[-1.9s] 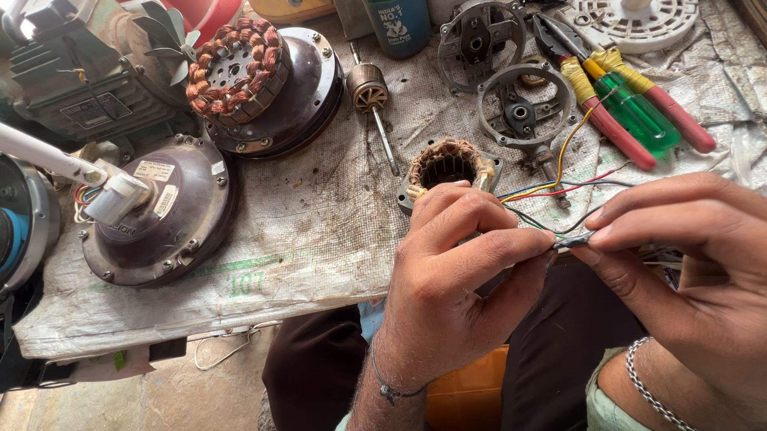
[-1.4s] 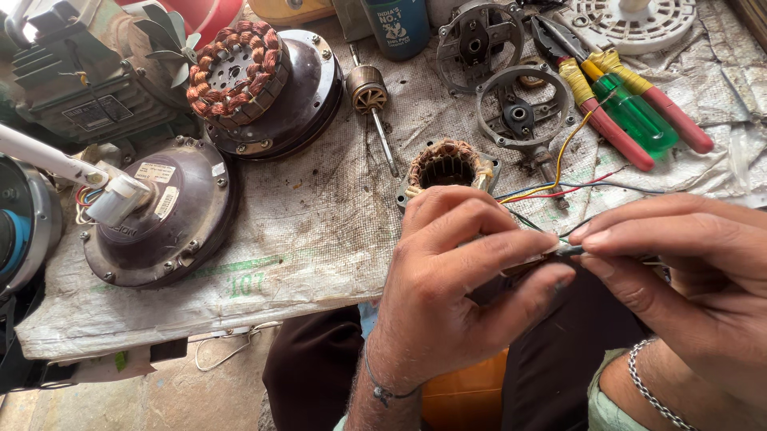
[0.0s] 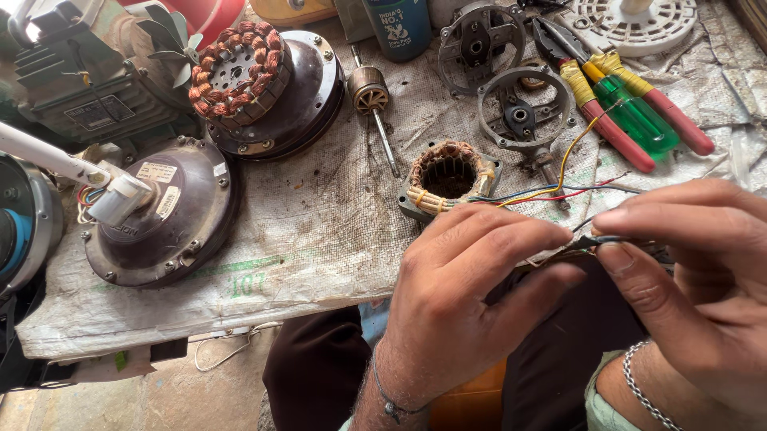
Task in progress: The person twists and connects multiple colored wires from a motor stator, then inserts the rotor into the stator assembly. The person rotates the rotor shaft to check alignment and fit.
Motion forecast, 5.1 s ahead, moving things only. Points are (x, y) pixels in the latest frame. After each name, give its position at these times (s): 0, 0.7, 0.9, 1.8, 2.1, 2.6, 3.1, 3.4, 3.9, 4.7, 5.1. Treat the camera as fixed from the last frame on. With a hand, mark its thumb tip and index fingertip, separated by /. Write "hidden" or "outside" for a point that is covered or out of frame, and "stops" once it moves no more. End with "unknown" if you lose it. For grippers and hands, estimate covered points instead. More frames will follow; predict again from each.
strip of black insulating tape: (592, 242) (578, 244) (575, 238) (629, 214) (640, 205) (651, 196) (676, 188) (683, 186) hidden hidden hidden
left hand: (572, 275)/(557, 240) (545, 254)/(547, 241) (539, 249)/(545, 226) (556, 260)/(550, 225) (560, 268)/(544, 230) (569, 261)/(536, 252) (569, 263)/(537, 258) (570, 262)/(536, 261) (546, 260)/(521, 248) (513, 245)/(491, 224) (532, 256)/(501, 209)
right hand: (615, 250)/(622, 214) (587, 262)/(594, 247) (597, 255)/(601, 252) (657, 199)/(672, 216) (672, 192)/(681, 204) (677, 186)/(689, 187) (700, 180)/(707, 190) (710, 180)/(713, 189) (724, 177)/(718, 182) (697, 120)/(716, 121) (712, 132)/(721, 126)

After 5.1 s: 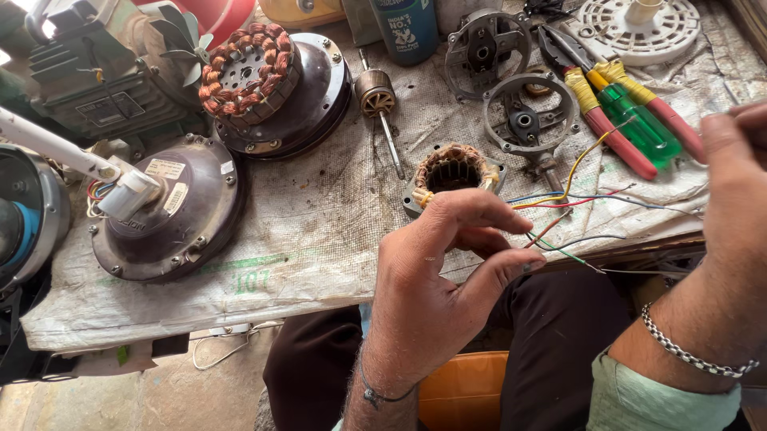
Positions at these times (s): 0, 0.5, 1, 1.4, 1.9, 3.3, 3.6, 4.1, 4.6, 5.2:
left hand: (534, 259)/(504, 212) (519, 248)/(488, 219) (501, 224)/(499, 215) (583, 262)/(567, 236) (548, 247)/(550, 236) (530, 238)/(527, 236) (526, 236)/(525, 226) (522, 234)/(521, 228) (513, 241)/(535, 211) (511, 235)/(526, 212)
right hand: (713, 142)/(722, 136) (703, 172)/(692, 153) (584, 244)/(589, 221) (608, 250)/(605, 226) (665, 220)/(655, 223) (555, 220)/(566, 195) (544, 231)/(557, 214) (544, 216)/(550, 216) (552, 203)/(551, 209) (545, 224)/(558, 193)

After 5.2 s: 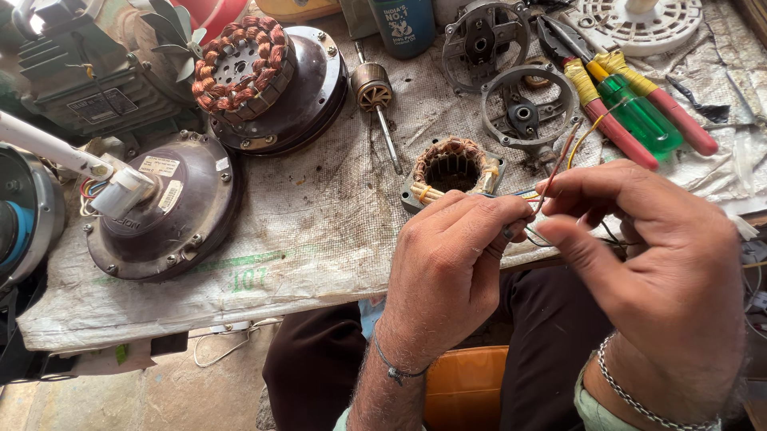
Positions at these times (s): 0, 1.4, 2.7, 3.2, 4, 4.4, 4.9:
left hand: (510, 229)/(525, 206) (552, 239)/(536, 232) (565, 227)/(554, 219) (561, 231)/(556, 222) (561, 231)/(557, 220) (557, 247)/(536, 195) (447, 193)/(449, 202)
right hand: (544, 218)/(558, 187) (620, 171)/(708, 97) (671, 197)/(709, 177) (694, 187)/(724, 164) (719, 175)/(734, 159) (712, 152)/(719, 138) (655, 198)/(668, 201)

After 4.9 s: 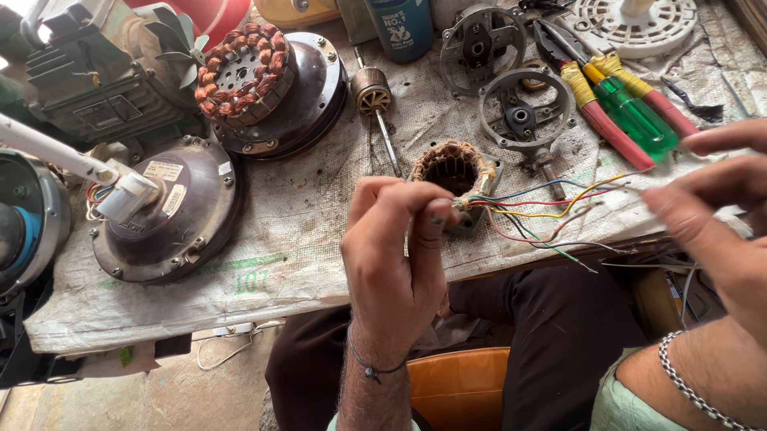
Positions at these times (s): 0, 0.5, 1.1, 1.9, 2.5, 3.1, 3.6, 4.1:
small motor stator with colored lead wires: (453, 180) (453, 180) (453, 180) (458, 200) (459, 200) (469, 210) (473, 214) (476, 219)
left hand: (446, 195)/(448, 203) (465, 214)/(466, 194) (421, 179)/(408, 192) (488, 242)/(428, 136) (495, 226)/(423, 145) (509, 255)/(440, 142) (514, 267)/(462, 145) (515, 283)/(476, 152)
right hand: (654, 198)/(667, 201) (740, 188)/(739, 189) (733, 185)/(731, 177) (490, 252)/(488, 211) (497, 241)/(486, 203) (457, 210)/(492, 225) (469, 206)/(491, 215) (503, 171)/(511, 215)

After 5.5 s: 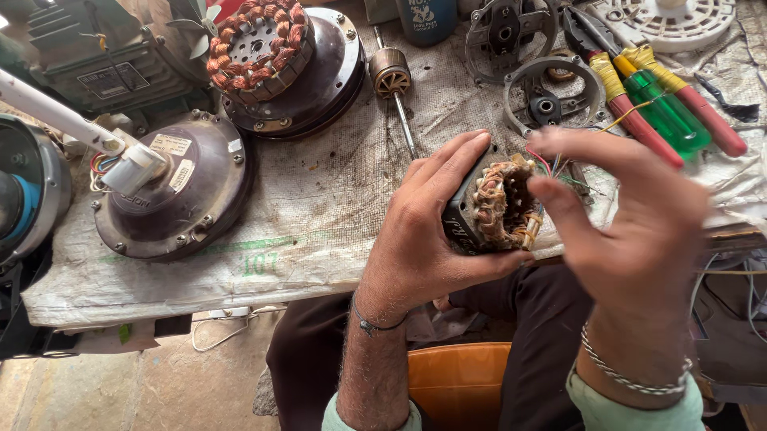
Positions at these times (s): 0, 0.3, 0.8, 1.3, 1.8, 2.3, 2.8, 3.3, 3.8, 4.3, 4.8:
small motor stator with colored lead wires: (494, 205) (495, 209) (495, 205) (484, 213) (493, 199) (496, 219) (504, 198) (488, 192) (491, 188) (452, 194) (461, 225)
left hand: (525, 265)/(480, 135) (519, 263)/(488, 139) (528, 266)/(482, 133) (487, 273)/(457, 147) (542, 220)/(435, 151) (467, 212)/(435, 188) (515, 203)/(475, 184) (495, 198)/(419, 172) (502, 189)/(446, 165) (517, 224)/(379, 138) (514, 248)/(404, 159)
right hand: (544, 176)/(558, 153) (581, 197)/(521, 200) (577, 187)/(534, 157) (472, 271)/(457, 190) (535, 293)/(501, 255) (552, 270)/(546, 242) (496, 234)/(501, 208) (448, 204)/(464, 167) (461, 233)/(469, 219) (551, 264)/(573, 173) (579, 278)/(589, 239)

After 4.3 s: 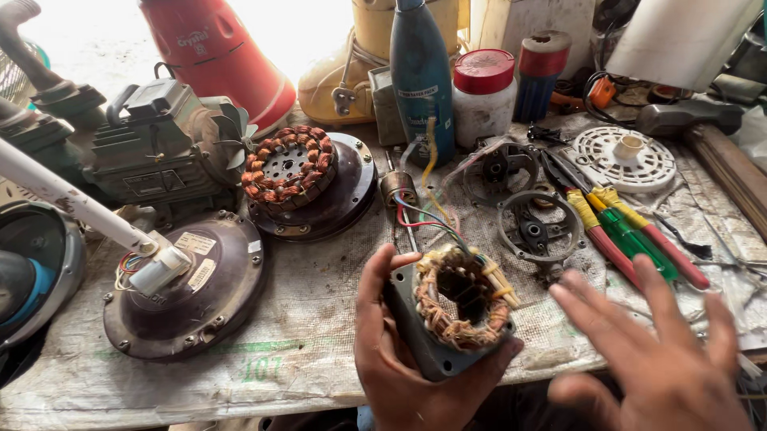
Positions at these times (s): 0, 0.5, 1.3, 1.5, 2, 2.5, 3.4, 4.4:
small motor stator with colored lead wires: (455, 309) (465, 341) (482, 338) (480, 323) (476, 343) (495, 363) (462, 353) (505, 301)
left hand: (518, 345)/(388, 249) (518, 372)/(410, 271) (486, 416)/(449, 265) (480, 394)/(447, 254) (387, 331)/(460, 261) (390, 322)/(495, 285) (366, 309)/(460, 275) (453, 297)/(488, 278)
right hand: (552, 379)/(563, 289) (581, 396)/(586, 356) (533, 400)/(548, 298) (525, 371)/(549, 298) (506, 412)/(505, 378) (568, 406)/(571, 404) (533, 392)/(540, 369) (558, 315)/(579, 280)

